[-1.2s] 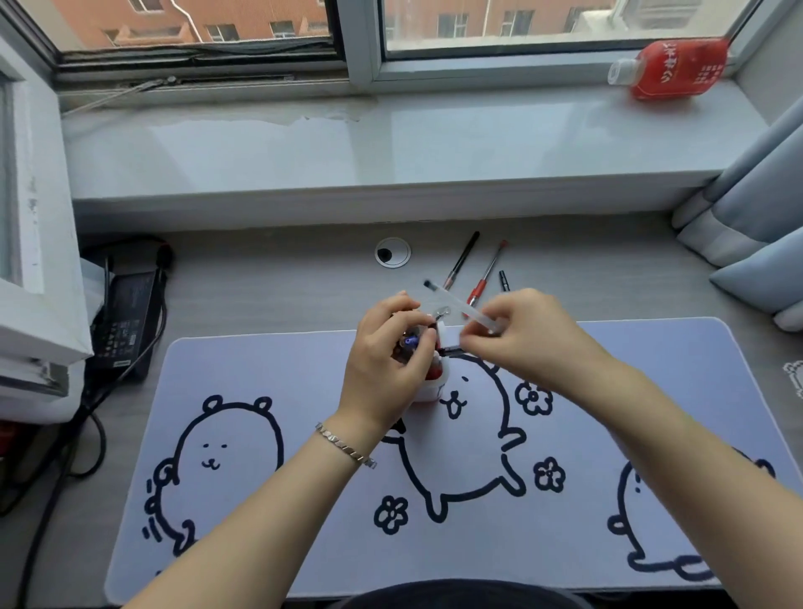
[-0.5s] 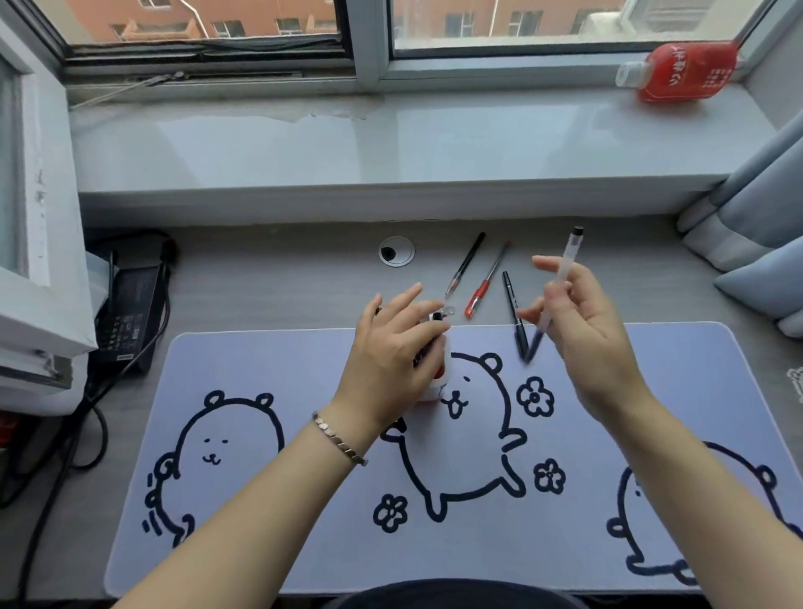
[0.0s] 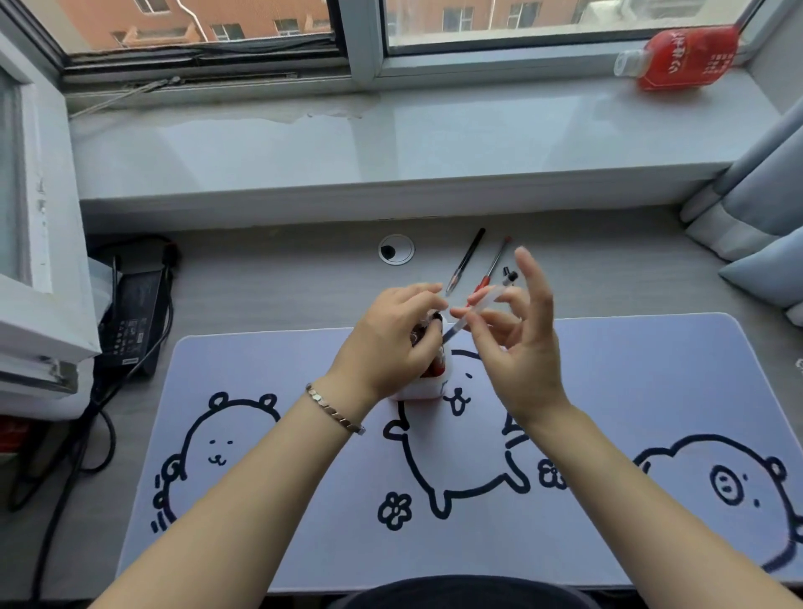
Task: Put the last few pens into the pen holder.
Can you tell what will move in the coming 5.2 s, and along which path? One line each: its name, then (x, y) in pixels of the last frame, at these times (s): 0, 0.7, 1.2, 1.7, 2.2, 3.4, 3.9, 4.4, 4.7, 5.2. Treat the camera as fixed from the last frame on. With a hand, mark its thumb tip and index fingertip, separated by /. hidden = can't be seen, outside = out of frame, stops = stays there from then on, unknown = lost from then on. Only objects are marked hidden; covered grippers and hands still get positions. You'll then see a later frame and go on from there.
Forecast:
black marker pen: (508, 275) (508, 275) (502, 284) hidden (429, 357) (504, 439) (447, 450) (380, 363) hidden hidden
red pen with clear barrel: (493, 266) (493, 266) (493, 257) (543, 354) hidden (435, 351) stops
left hand: (434, 319)/(443, 312) (446, 341)/(431, 316) (440, 342)/(431, 305) (441, 351)/(424, 302) (424, 378)/(424, 305) (427, 366)/(423, 308) (416, 360)/(421, 304) (415, 385)/(419, 306) (420, 387)/(419, 305) (421, 384)/(414, 300)
right hand: (469, 314)/(501, 253) (508, 309)/(532, 290) (506, 287)/(507, 291) (550, 369)/(560, 377) (417, 347)/(413, 320) (531, 400)/(522, 395) (465, 361)/(460, 362) (414, 341)/(418, 330) (433, 364)/(420, 342) (465, 279)/(454, 273)

